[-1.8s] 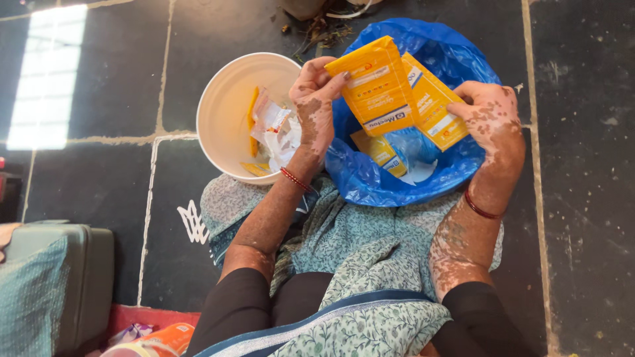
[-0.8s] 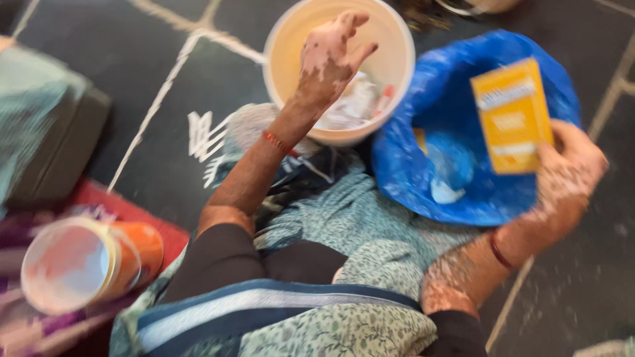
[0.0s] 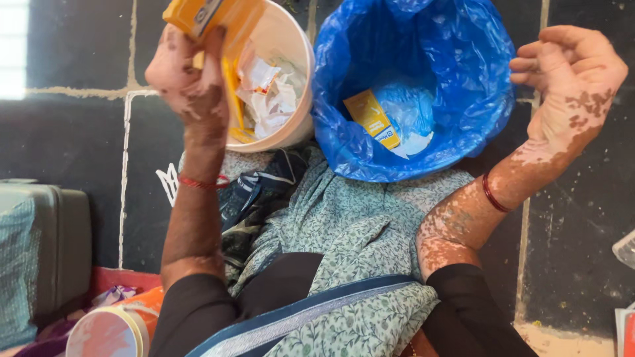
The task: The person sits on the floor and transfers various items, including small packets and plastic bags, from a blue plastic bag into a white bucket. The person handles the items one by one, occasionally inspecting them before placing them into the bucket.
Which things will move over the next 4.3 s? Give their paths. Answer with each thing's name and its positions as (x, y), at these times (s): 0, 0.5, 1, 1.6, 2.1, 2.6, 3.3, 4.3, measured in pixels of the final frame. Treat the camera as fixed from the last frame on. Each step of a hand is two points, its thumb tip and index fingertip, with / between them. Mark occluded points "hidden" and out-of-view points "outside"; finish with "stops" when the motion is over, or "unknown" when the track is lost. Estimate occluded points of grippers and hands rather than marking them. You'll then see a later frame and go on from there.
yellow Meetoo packet: (218, 18) (262, 82) stops
clear plastic wrapper: hidden hidden hidden (407, 133) (292, 25) hidden hidden hidden
left hand: (219, 35)/(207, 33) (406, 92)/(408, 60) (409, 133)/(408, 125) (421, 103)/(417, 95) (248, 18)/(238, 16) (244, 89)/(226, 61) (420, 160)/(424, 154) (399, 164)/(397, 165)
right hand: (546, 43)/(547, 33) (552, 54)/(550, 50) (563, 59)/(559, 58) (574, 68)/(576, 61) (578, 73)/(570, 64) (567, 77)/(558, 72) (570, 98)/(563, 95) (546, 87)/(536, 87)

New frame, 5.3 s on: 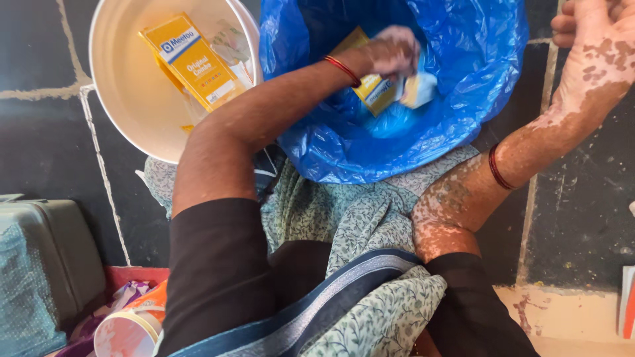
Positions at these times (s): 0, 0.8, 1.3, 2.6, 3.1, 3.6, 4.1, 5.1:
yellow Meetoo packet: (367, 79) (367, 79) (367, 79) (376, 68) (407, 21) (221, 95) (203, 101) (203, 101)
white paper scrap: (417, 89) (155, 64) hidden (202, 116) stops
white plastic bucket: (175, 69) (175, 69) (175, 69) (175, 69) (175, 69) (175, 69) (175, 69) (211, 77)
bin lined with blue plastic bag: (393, 67) (393, 67) (393, 67) (393, 67) (393, 67) (410, 64) (408, 58) outside
left hand: (414, 70)/(414, 69) (148, 76)/(138, 72) (140, 87)/(123, 82) (396, 87)/(408, 70) (376, 49)/(379, 6) (236, 90)/(152, 42) (305, 94)/(256, 51) (292, 148)/(295, 132)
right hand: outside/(575, 5) outside outside outside outside outside/(551, 8) outside outside

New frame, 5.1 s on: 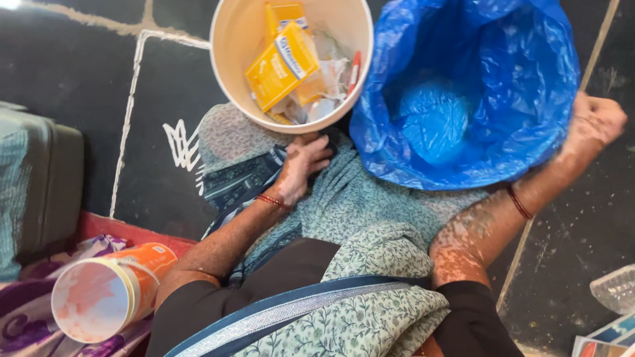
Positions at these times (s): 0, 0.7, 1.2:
yellow Meetoo packet: (282, 67) (277, 61) (337, 9)
white plastic bucket: (292, 52) (300, 40) (307, 38)
bin lined with blue plastic bag: (464, 81) (451, 77) (451, 77)
left hand: (322, 140)/(321, 132) (233, 91)/(234, 85) (219, 44)/(251, 38)
right hand: (576, 97)/(566, 105) (305, 59)/(318, 6) (412, 41)/outside

